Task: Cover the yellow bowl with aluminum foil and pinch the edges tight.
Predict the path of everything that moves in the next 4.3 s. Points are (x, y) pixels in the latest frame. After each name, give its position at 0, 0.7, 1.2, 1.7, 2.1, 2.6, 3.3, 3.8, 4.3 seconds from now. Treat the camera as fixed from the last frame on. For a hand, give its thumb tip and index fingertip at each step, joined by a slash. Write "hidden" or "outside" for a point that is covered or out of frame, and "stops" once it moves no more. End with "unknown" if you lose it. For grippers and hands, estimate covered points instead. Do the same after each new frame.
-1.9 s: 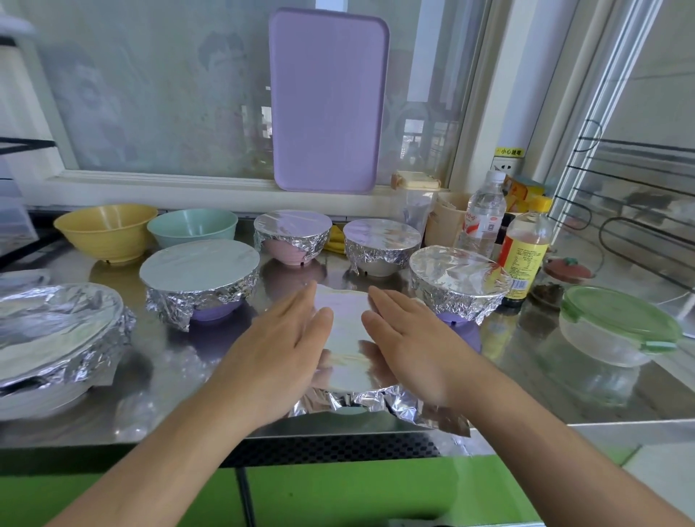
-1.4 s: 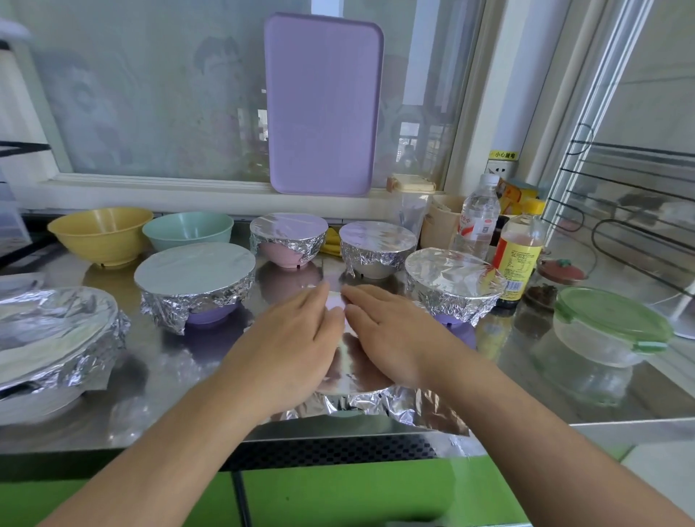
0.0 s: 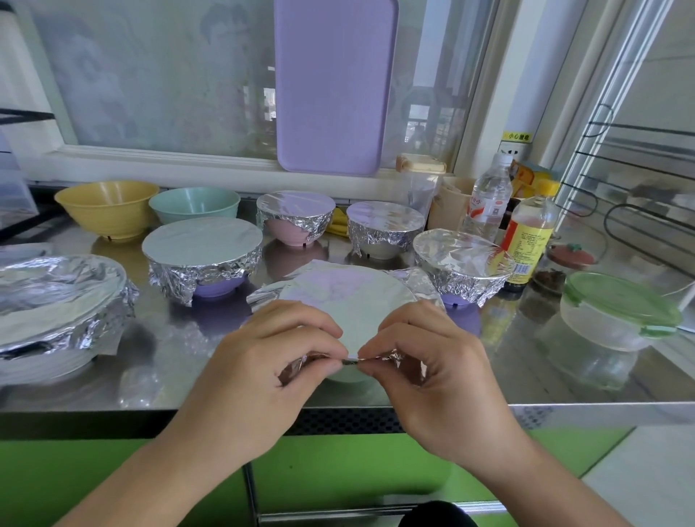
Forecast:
left hand: (337, 363)/(340, 360) (304, 345)/(328, 351) (281, 309)/(288, 310) (267, 295)/(279, 309) (369, 346)/(294, 281) (367, 347)/(318, 260) (367, 361)/(297, 249) (356, 365)/(316, 275) (355, 378)/(316, 272)
right hand: (366, 360)/(369, 361) (390, 315)/(376, 308) (414, 287)/(396, 286) (433, 323)/(432, 342) (403, 345)/(394, 335) (365, 366)/(361, 371) (365, 359)/(372, 365) (370, 360)/(370, 362) (374, 355)/(371, 354)

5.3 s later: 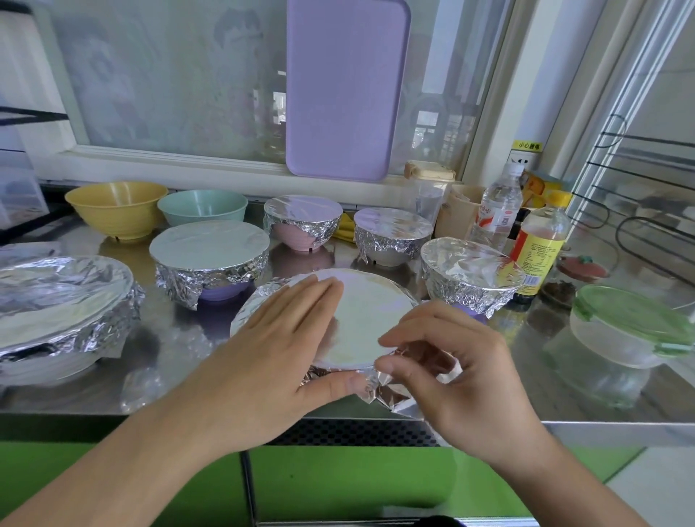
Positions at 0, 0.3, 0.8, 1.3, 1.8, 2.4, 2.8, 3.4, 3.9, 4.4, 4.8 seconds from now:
foil-covered pale green bowl: (350, 328) (349, 328) (347, 325) (347, 324) (349, 324) (348, 323) (349, 322) (351, 321) (352, 319) (359, 318) (358, 316)
left hand: (367, 378)/(340, 267) (363, 369)/(363, 291) (349, 367)/(363, 324) (350, 378)/(363, 319) (341, 361)/(336, 361) (347, 365)/(335, 356) (333, 366)/(332, 354) (325, 354)/(331, 352) (344, 348)/(343, 352) (354, 358)/(355, 353) (353, 348)/(353, 350)
right hand: (380, 360)/(385, 352) (374, 365)/(381, 363) (377, 363)/(377, 359) (387, 365)/(393, 353) (386, 353)/(393, 356) (367, 362)/(375, 354) (376, 372)/(384, 348) (388, 354)/(395, 351) (391, 352)/(395, 349) (379, 347)/(389, 347) (387, 347)/(390, 341)

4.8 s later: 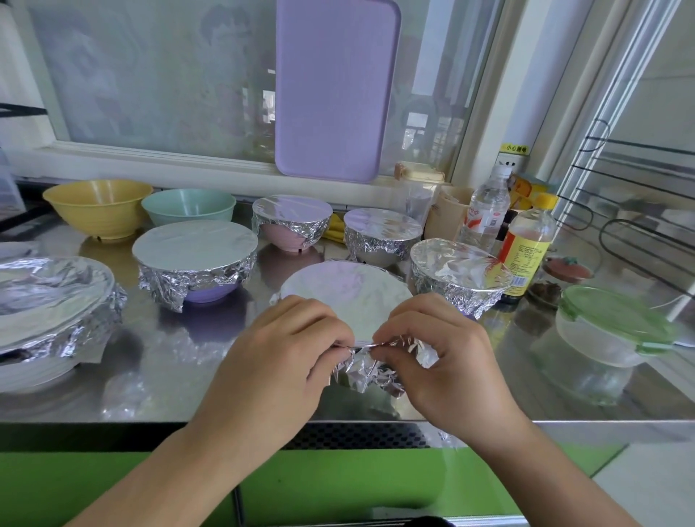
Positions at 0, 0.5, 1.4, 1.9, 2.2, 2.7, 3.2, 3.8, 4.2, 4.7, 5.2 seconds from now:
foil-covered pale green bowl: (347, 318) (341, 317) (325, 326) (325, 324) (327, 323) (329, 323) (331, 323) (330, 320) (333, 318) (331, 316) (328, 308)
left hand: (343, 351)/(343, 353) (326, 349)/(325, 356) (332, 370)/(299, 285) (328, 370)/(264, 267) (339, 366)/(335, 325) (326, 362)/(318, 363) (297, 354)/(303, 349) (309, 357)/(300, 350) (292, 342)/(294, 337) (319, 367)/(303, 342) (301, 349)/(288, 315)
right hand: (377, 349)/(380, 343) (362, 349)/(366, 350) (345, 358)/(364, 316) (343, 366)/(375, 293) (364, 361)/(365, 351) (376, 353)/(371, 349) (369, 353)/(362, 353) (351, 351)/(348, 352) (363, 350)/(367, 346) (349, 348)/(352, 344) (368, 331)/(374, 313)

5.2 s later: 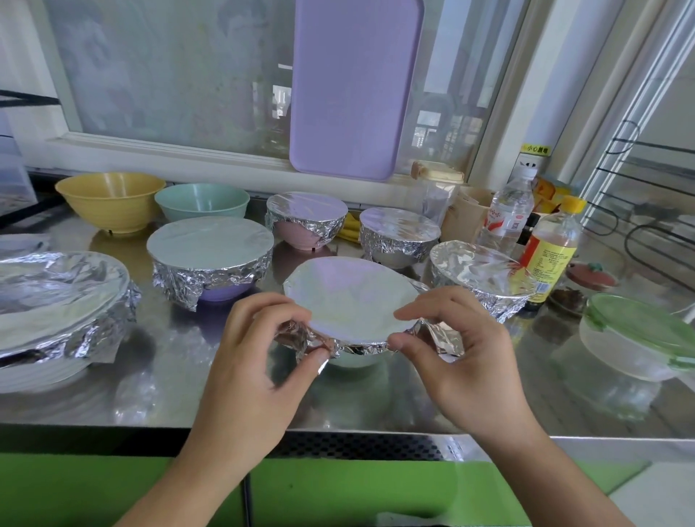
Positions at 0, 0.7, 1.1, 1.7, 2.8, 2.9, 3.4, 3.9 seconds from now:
left hand: (323, 356)/(310, 320) (294, 338)/(292, 296) (299, 334)/(301, 307) (347, 347)/(343, 341) (354, 344)/(346, 335) (361, 344)/(345, 337) (359, 349)/(339, 334) (359, 351)/(336, 335)
right hand: (393, 338)/(401, 320) (430, 330)/(416, 326) (422, 336)/(412, 326) (383, 342)/(381, 339) (388, 344)/(387, 337) (381, 346)/(388, 340) (381, 348)/(381, 340) (388, 340)/(393, 340)

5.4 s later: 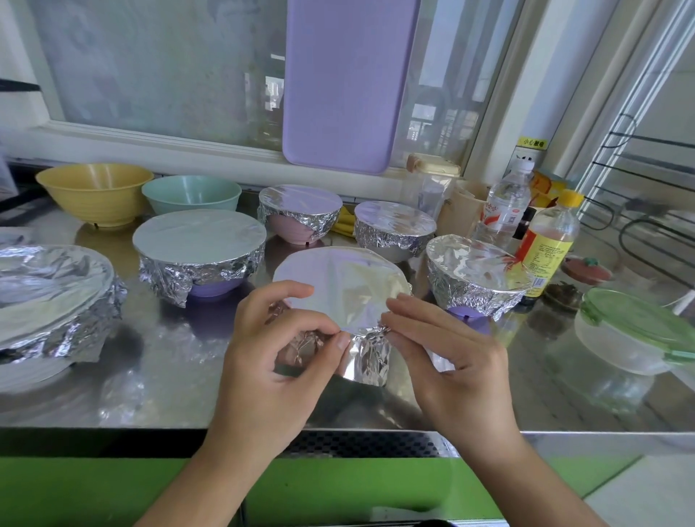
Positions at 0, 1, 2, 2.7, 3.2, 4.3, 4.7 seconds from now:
left hand: (344, 336)/(337, 336) (342, 337)/(328, 326) (336, 348)/(304, 293) (334, 335)/(332, 318) (311, 318)/(310, 314) (347, 354)/(331, 333) (343, 360)/(312, 333)
right hand: (399, 334)/(394, 320) (404, 319)/(397, 318) (384, 333)/(380, 325) (382, 329)/(368, 323) (422, 297)/(416, 320) (397, 338)/(409, 320) (380, 358)/(394, 362)

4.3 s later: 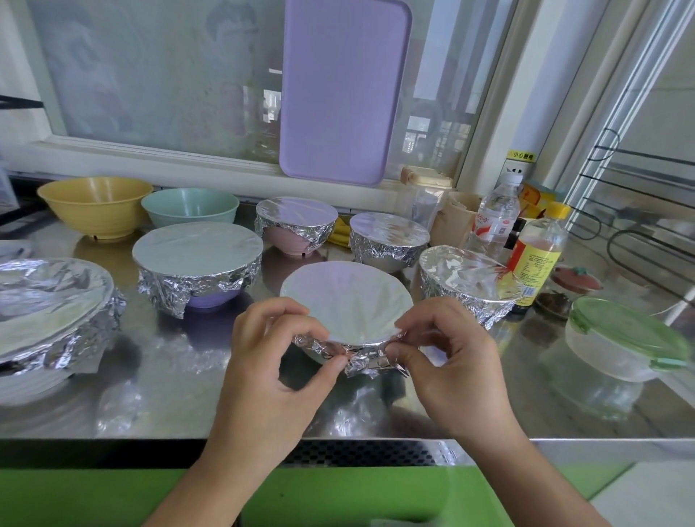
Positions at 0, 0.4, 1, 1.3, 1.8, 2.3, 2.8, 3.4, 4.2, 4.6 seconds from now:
left hand: (341, 363)/(326, 343) (337, 370)/(307, 343) (348, 375)/(353, 385) (349, 380)/(352, 380) (351, 378)/(370, 373) (350, 380)/(364, 380) (343, 320)/(324, 289) (369, 347)/(301, 267) (358, 363)/(289, 261) (355, 381)/(296, 266)
right hand: (390, 348)/(401, 330) (374, 367)/(387, 371) (380, 374)/(405, 377) (382, 382)/(406, 380) (367, 369)/(381, 371) (360, 368)/(375, 386) (373, 372)/(374, 382) (352, 355)/(369, 377) (378, 361)/(395, 307) (390, 360)/(409, 316)

